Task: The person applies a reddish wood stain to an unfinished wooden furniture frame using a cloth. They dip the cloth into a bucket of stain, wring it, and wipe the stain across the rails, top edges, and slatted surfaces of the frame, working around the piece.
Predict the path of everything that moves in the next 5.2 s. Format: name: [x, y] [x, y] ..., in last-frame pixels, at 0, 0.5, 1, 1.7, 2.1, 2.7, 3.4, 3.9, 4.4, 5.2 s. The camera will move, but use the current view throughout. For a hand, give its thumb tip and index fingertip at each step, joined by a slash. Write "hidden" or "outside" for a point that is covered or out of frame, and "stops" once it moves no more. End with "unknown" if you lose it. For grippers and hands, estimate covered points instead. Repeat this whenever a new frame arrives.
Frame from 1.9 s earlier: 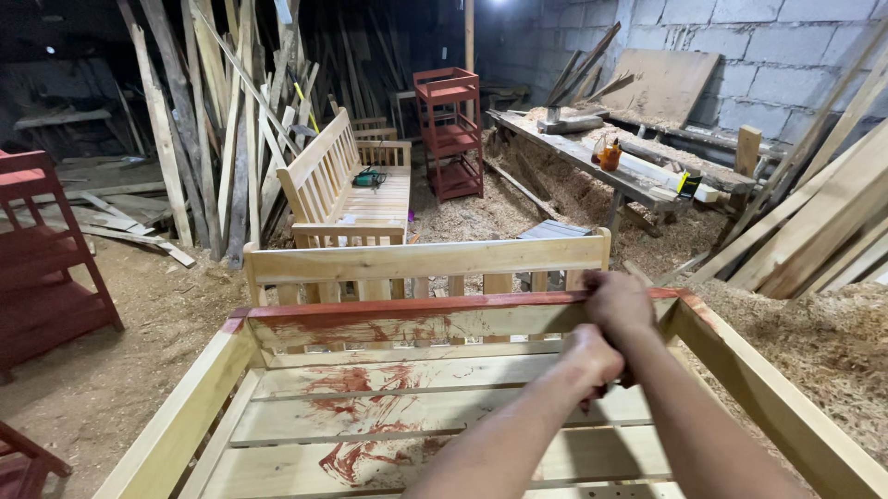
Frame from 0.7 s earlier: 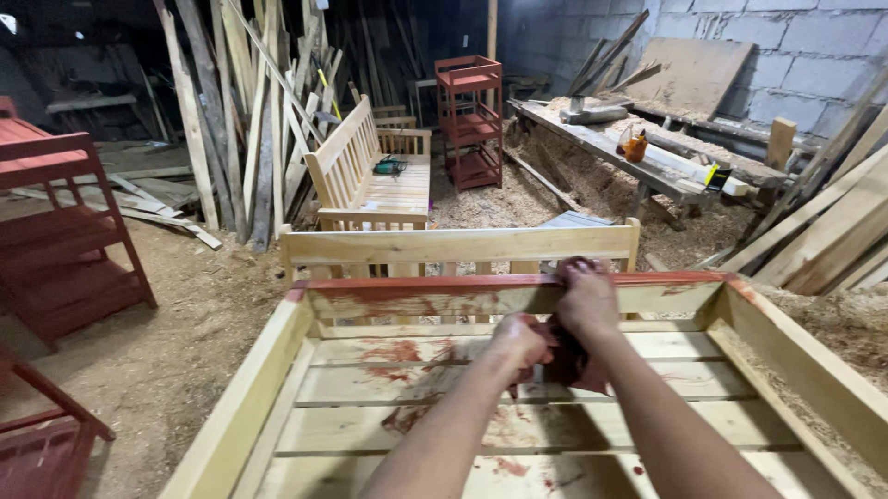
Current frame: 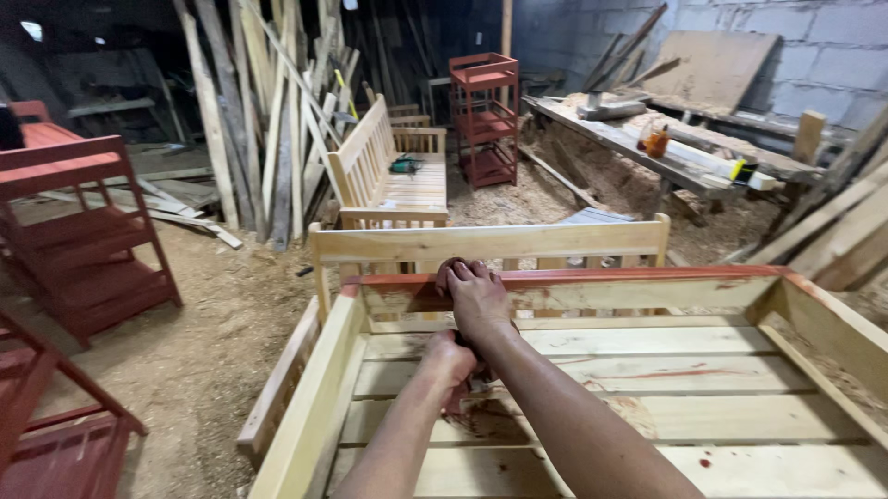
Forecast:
dark red stain-soaked cloth: [475, 358] [640, 352] [846, 378] [800, 368] [799, 374] [803, 382] [873, 459] outside outside outside
left hand: [481, 357]/[475, 346] [649, 328]/[662, 334] [794, 338]/[802, 348] [776, 381]/[779, 364] [780, 388]/[783, 371] [795, 394]/[792, 373] [822, 445]/[835, 438] outside outside outside
right hand: [459, 298]/[450, 278] [634, 273]/[628, 268] [861, 294]/[862, 292] [785, 304]/[782, 280] [798, 303]/[797, 304] [803, 292]/[798, 298] outside outside outside outside

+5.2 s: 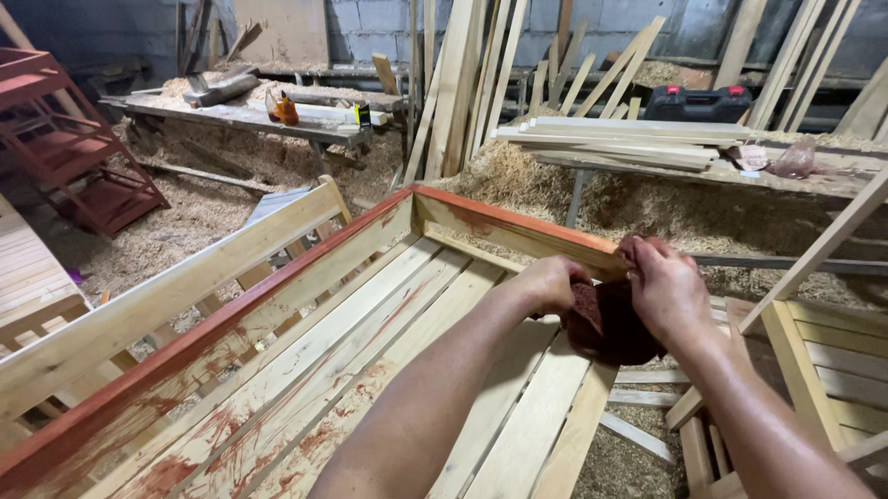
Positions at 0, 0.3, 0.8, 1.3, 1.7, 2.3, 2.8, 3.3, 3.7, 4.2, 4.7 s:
dark red stain-soaked cloth: [610, 322] [606, 321] [592, 292] [564, 300] [551, 295] [600, 311] [593, 327] [604, 324] [608, 319] [620, 313] [609, 319]
left hand: [570, 307]/[594, 286] [570, 317]/[584, 291] [561, 273]/[569, 259] [555, 290]/[557, 274] [533, 289]/[534, 268] [578, 294]/[586, 274] [564, 314]/[582, 294] [564, 309]/[591, 292] [569, 307]/[593, 286] [577, 307]/[601, 284] [571, 311]/[591, 290]
right hand: [631, 268]/[631, 242] [651, 277]/[632, 243] [628, 231]/[629, 224] [567, 263]/[565, 231] [561, 241]/[544, 225] [630, 261]/[635, 239] [625, 301]/[631, 272] [648, 298]/[648, 280] [643, 262]/[639, 244] [680, 243]/[675, 233] [649, 252]/[639, 248]

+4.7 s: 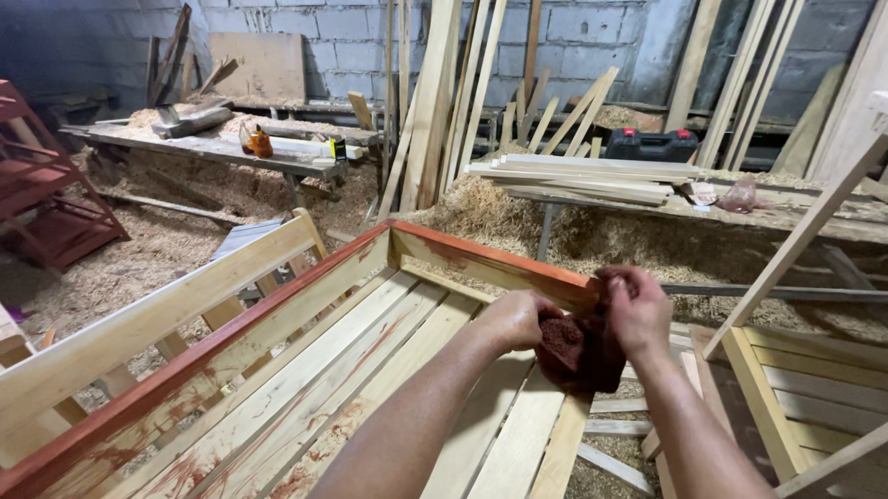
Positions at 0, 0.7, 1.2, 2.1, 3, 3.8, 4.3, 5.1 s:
dark red stain-soaked cloth: [580, 347] [510, 338] [433, 316] [393, 319] [303, 355] [370, 312] [368, 301] [189, 455]
left hand: [544, 340]/[561, 318] [484, 326]/[497, 309] [408, 328]/[412, 316] [375, 327]/[376, 320] [276, 371]/[286, 357] [364, 331]/[359, 329] [343, 331]/[347, 311] [149, 487]/[159, 475]
right hand: [614, 281]/[604, 278] [515, 266]/[524, 255] [420, 241]/[419, 239] [390, 250]/[395, 249] [301, 291]/[347, 271] [380, 265]/[386, 252] [384, 246]/[389, 234] [169, 368]/[189, 366]

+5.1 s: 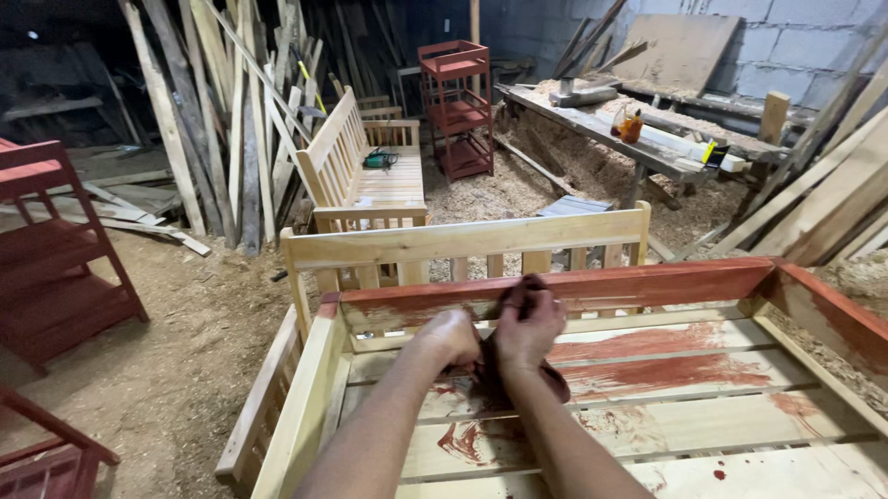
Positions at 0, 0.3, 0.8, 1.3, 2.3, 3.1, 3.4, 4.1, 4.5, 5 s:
dark red stain-soaked cloth: [494, 358] [494, 359] [571, 354] [692, 346] [703, 343] [513, 355] [447, 369] [474, 371] [586, 345] [529, 350]
left hand: [465, 359]/[472, 356] [469, 355]/[469, 344] [550, 331]/[545, 321] [664, 345]/[671, 329] [654, 347]/[677, 341] [494, 350]/[483, 335] [424, 356]/[425, 339] [460, 335]/[452, 327] [546, 337]/[549, 332] [488, 338]/[485, 331]
right hand: [514, 290]/[526, 297] [505, 304]/[512, 294] [607, 293]/[620, 293] [742, 292]/[753, 279] [755, 270]/[761, 275] [543, 289]/[559, 282] [454, 290]/[463, 277] [472, 303]/[474, 287] [612, 306]/[624, 281] [536, 286]/[533, 265]

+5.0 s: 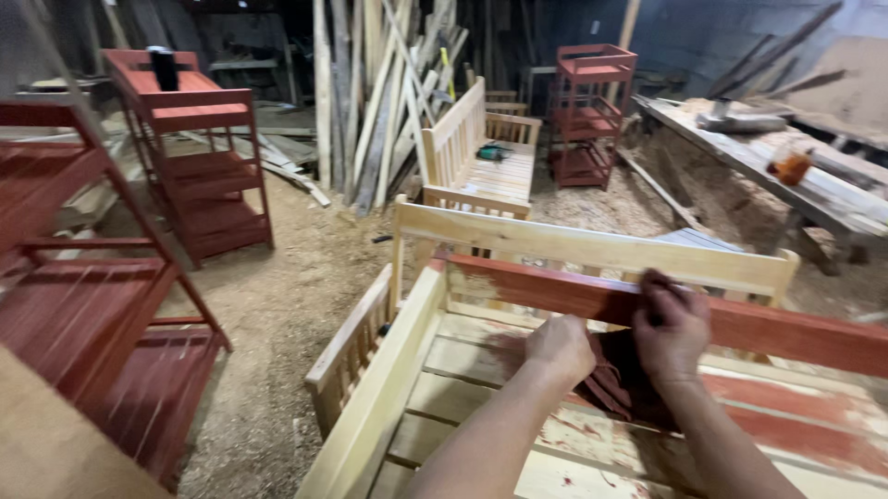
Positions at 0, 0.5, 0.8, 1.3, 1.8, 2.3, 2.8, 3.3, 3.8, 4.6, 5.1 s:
dark red stain-soaked cloth: [620, 371] [526, 352] [512, 357] [514, 366] [507, 359] [540, 359] [651, 375] [522, 355] [483, 352] [483, 350] [488, 356]
left hand: [579, 346]/[578, 339] [504, 337]/[496, 335] [488, 344]/[481, 336] [502, 349]/[485, 339] [498, 355]/[476, 347] [518, 346]/[507, 342] [619, 364]/[621, 361] [489, 337]/[486, 333] [485, 359]/[464, 343] [483, 360]/[460, 345] [487, 363]/[470, 341]
right hand: [645, 310]/[647, 287] [501, 317]/[470, 271] [488, 311]/[455, 278] [483, 304]/[456, 271] [473, 309]/[450, 283] [532, 324]/[504, 290] [662, 357]/[637, 314] [519, 316]/[500, 287] [462, 298]/[453, 271] [467, 330]/[461, 319] [457, 304]/[441, 280]

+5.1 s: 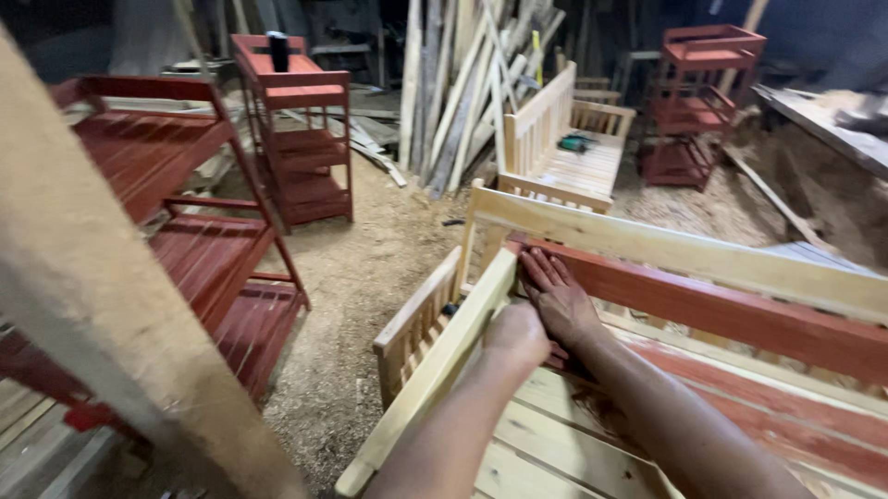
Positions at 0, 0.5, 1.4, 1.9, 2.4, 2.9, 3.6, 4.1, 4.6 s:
dark red stain-soaked cloth: [559, 349] [646, 365] outside [725, 404] [580, 345] [590, 341] [551, 403] [570, 388] [527, 333]
left hand: [558, 356]/[542, 331] [628, 342]/[622, 335] outside [691, 376]/[686, 368] [521, 332]/[515, 327] [533, 324]/[536, 302] [558, 294]/[552, 261] [500, 247]/[499, 230] [504, 254]/[506, 250]
right hand: [532, 292]/[518, 267] [643, 331]/[628, 300] outside [726, 311]/[749, 292] [523, 257]/[522, 256] [529, 259]/[521, 245] [478, 403]/[469, 384] [512, 316]/[510, 298] [533, 244]/[527, 234]

